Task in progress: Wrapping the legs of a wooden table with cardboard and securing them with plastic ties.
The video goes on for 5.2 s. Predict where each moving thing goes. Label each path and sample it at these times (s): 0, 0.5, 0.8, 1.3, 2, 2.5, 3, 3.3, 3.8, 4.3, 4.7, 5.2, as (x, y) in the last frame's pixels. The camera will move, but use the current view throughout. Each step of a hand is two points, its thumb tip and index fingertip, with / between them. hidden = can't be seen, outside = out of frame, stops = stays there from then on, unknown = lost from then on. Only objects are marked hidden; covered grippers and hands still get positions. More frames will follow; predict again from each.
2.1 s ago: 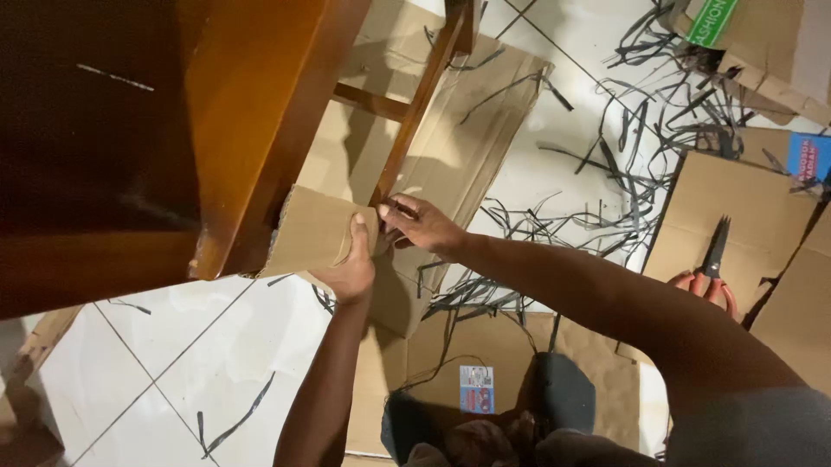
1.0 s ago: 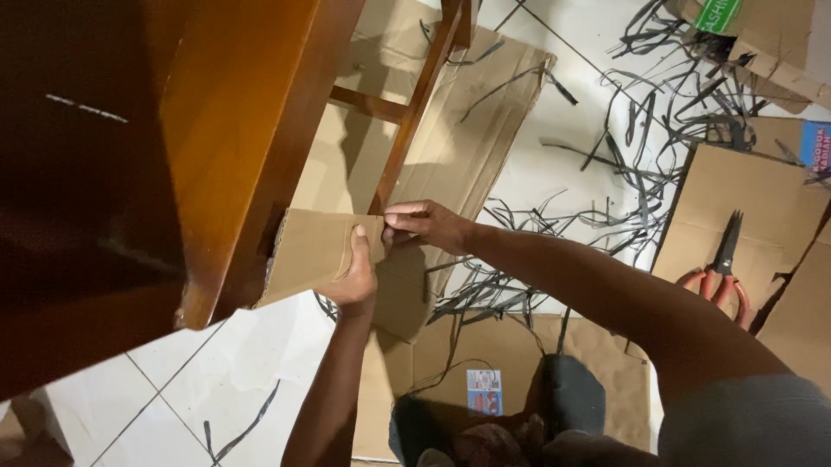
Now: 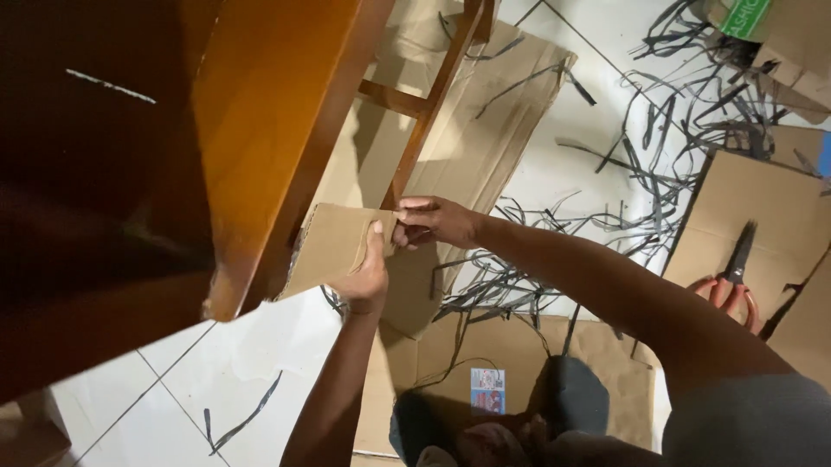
small creased cardboard piece: (335, 244) (364, 230) (594, 108) (604, 181) (558, 183) (561, 192) (581, 175) (589, 184) (591, 188) (602, 196) (601, 199) (581, 184)
red-handled scissors: (732, 278) (732, 278) (732, 278) (732, 278) (731, 275) (657, 280) (570, 304) (571, 290) (572, 292) (578, 299) (583, 294) (574, 309)
left hand: (377, 228)/(322, 225) (423, 276)/(350, 262) (527, 362)/(514, 322) (571, 294)/(547, 265) (514, 238)/(525, 239) (514, 230)/(524, 240) (519, 229)/(527, 237) (529, 235)/(535, 236) (530, 237)/(534, 237) (516, 232)/(522, 236) (522, 240)/(522, 240) (514, 233)/(513, 263)
right hand: (394, 217)/(394, 223) (472, 214)/(469, 215) (585, 234)/(583, 242) (583, 235)/(585, 241) (702, 305)/(729, 301) (610, 318)/(619, 317) (568, 327)/(556, 306) (571, 305)/(552, 283) (568, 303)/(548, 292) (564, 305)/(548, 301) (573, 295)/(555, 287) (567, 317)/(543, 300)

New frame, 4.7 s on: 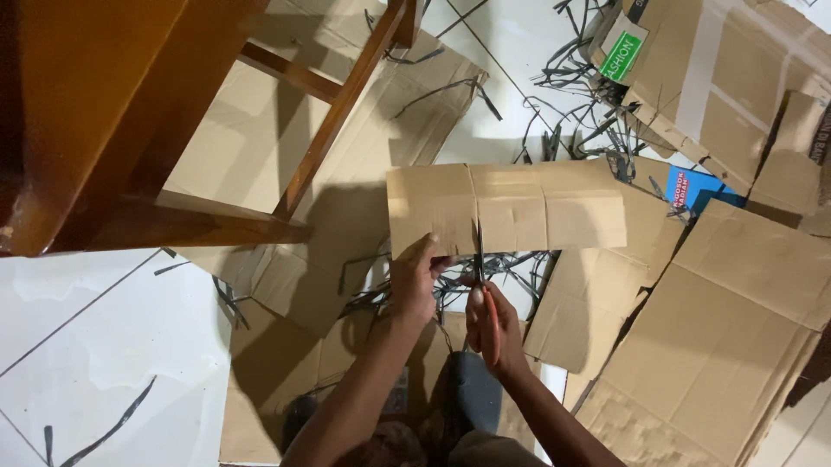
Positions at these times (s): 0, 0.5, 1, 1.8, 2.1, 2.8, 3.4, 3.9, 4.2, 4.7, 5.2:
small creased cardboard piece: (506, 208) (487, 189) (496, 200) (477, 186) (453, 174) (501, 120) (248, 208) (235, 211) (246, 217) (241, 216) (242, 209)
red-handled scissors: (482, 288) (474, 303) (468, 297) (471, 310) (528, 286) (495, 356) stops
left hand: (435, 241)/(436, 242) (426, 232)/(423, 261) (440, 239)/(443, 229) (425, 232)/(425, 244) (417, 225)/(422, 235) (445, 284)/(447, 273) (273, 267)/(192, 254) (244, 239)/(232, 206) (241, 225)/(228, 185) (267, 241)/(178, 184) (280, 215)/(248, 187)
right hand: (475, 291)/(460, 284) (469, 313)/(450, 298) (457, 305)/(450, 307) (459, 326)/(465, 298) (509, 314)/(529, 294) (476, 206)/(468, 200) (303, 208)/(302, 195) (278, 242)/(273, 162) (236, 261)/(235, 165) (239, 252)/(259, 159) (269, 252)/(261, 176)

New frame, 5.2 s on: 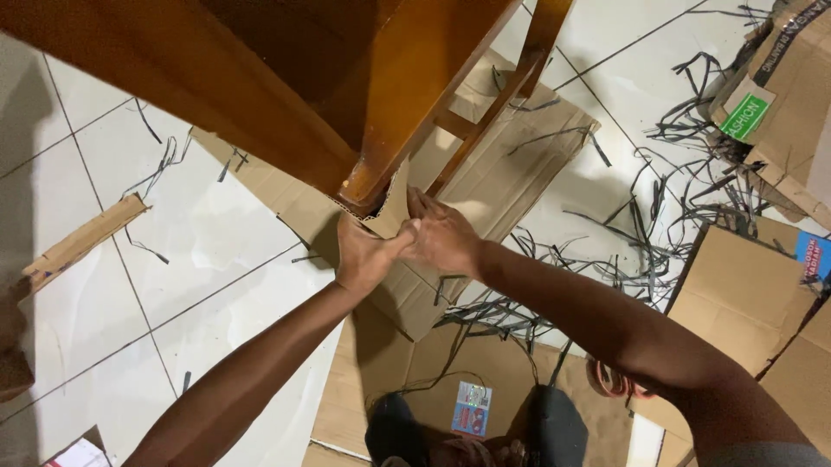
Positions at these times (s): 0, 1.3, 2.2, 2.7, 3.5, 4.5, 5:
right hand: (397, 255)/(401, 192) (386, 235)/(376, 197) (398, 250)/(389, 210) (423, 274)/(440, 224) (387, 254)/(391, 237) (416, 233)/(404, 221) (394, 257)/(408, 237)

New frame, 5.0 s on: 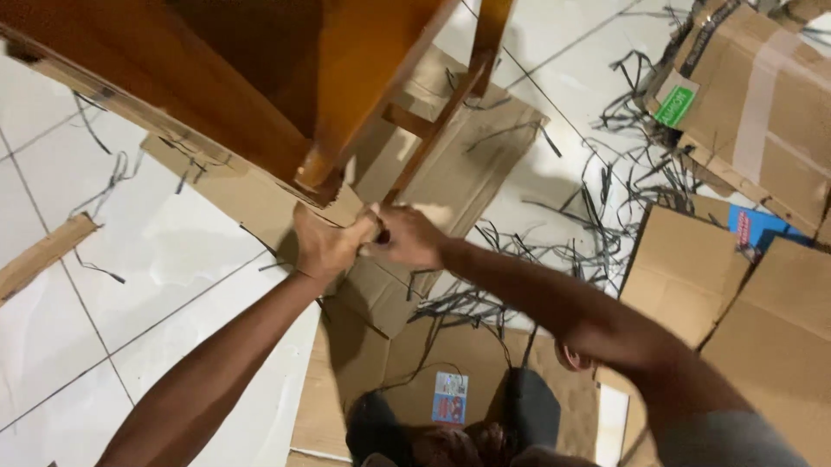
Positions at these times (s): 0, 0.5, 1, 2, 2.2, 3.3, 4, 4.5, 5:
flat rectangular cardboard sheet: (669, 288) (669, 288) (669, 288) (669, 288) (669, 288) (669, 288) (669, 288) (676, 307) (723, 363)
short black plastic tie: hidden hidden hidden (446, 304) (471, 263) (605, 324) (611, 320) (634, 326) (634, 326)
left hand: (375, 213)/(357, 195) (372, 220)/(347, 197) (374, 202)/(345, 179) (376, 202)/(353, 184) (375, 207)/(354, 183) (369, 204)/(345, 186) (368, 203)/(343, 195) (367, 202)/(334, 188) (361, 206)/(333, 196)
right hand: (359, 248)/(371, 228) (519, 270)/(515, 266) (517, 245)/(515, 244) (449, 309)/(448, 305) (464, 233)/(456, 237) (533, 342)/(519, 318) (574, 290)/(569, 280) (622, 255)/(633, 240) (694, 290)/(722, 255)

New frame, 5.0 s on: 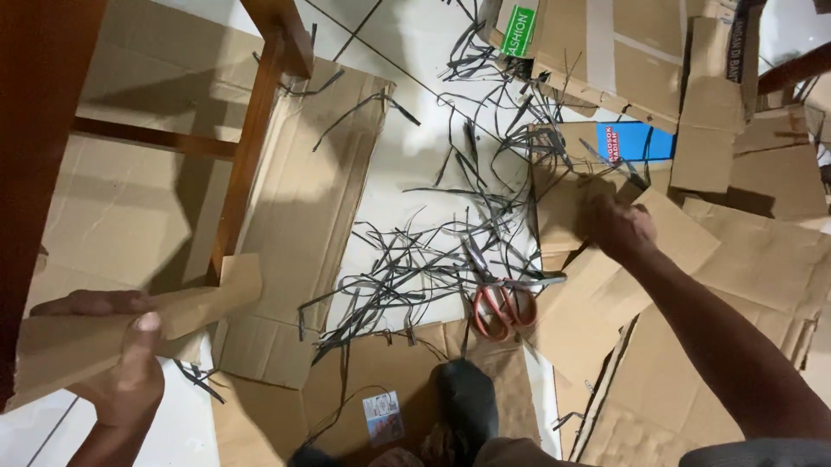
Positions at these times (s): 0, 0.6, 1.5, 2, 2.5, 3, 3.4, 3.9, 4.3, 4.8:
small creased cardboard piece: (136, 328) (136, 332) (156, 305) (119, 324) (121, 332) (124, 324) (133, 320) (143, 312) (148, 310) (133, 323)
flat rectangular cardboard sheet: (621, 288) (599, 300) stops
black plastic tie: hidden (550, 123) (226, 192) (138, 285) (243, 243) (207, 283) (200, 288) (237, 256) (234, 208) (211, 240)
left hand: (156, 304)/(110, 307) (162, 307)/(106, 308) (204, 307)/(162, 273) (191, 307)/(158, 288) (189, 307)/(159, 290) (194, 304)/(162, 297) (198, 301)/(163, 290) (203, 296)/(164, 269) (207, 294)/(158, 263) (194, 305)/(146, 278)
right hand: (582, 224)/(598, 183) (566, 134)/(564, 137) (252, 187)/(271, 199) (160, 256)/(186, 256) (313, 184)/(322, 203) (230, 256)/(223, 237) (240, 274)/(248, 286) (291, 229)/(310, 230) (350, 193)/(359, 191) (255, 244)/(224, 208)

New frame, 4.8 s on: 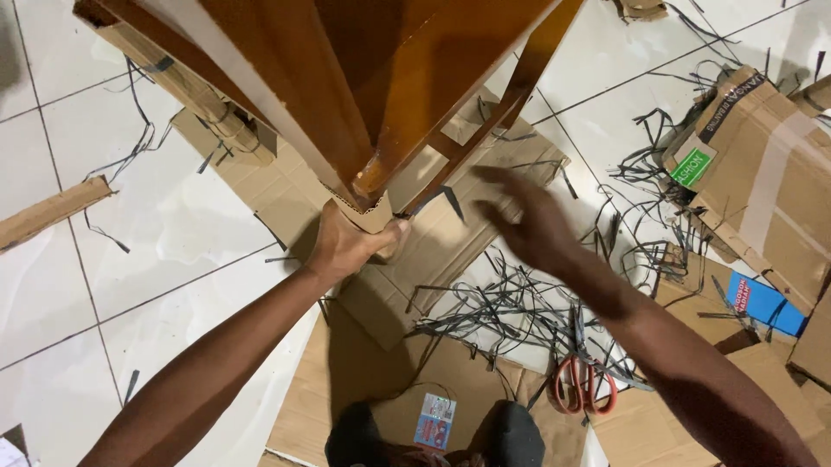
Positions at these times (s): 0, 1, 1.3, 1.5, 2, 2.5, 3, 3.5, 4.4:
small creased cardboard piece: (371, 217) (364, 214) (361, 210) (353, 210) (361, 207) stops
black plastic tie: (439, 192) (404, 206) hidden hidden hidden hidden (296, 222) (368, 217) (392, 224)
left hand: (402, 229)/(382, 195) (416, 232)/(404, 208) (394, 231)/(392, 194) (370, 214)/(381, 189) (337, 193)/(347, 183) (327, 185)/(336, 193) (318, 213)/(323, 216) (348, 229)/(352, 237) (394, 228)/(390, 220)
right hand: (475, 208)/(474, 174) (369, 235)/(394, 227) (346, 236)/(365, 194) (329, 216)/(354, 197) (346, 230)/(342, 189) (361, 226)/(361, 182) (354, 224)/(377, 185) (412, 218)/(407, 224) (423, 255)/(402, 243)

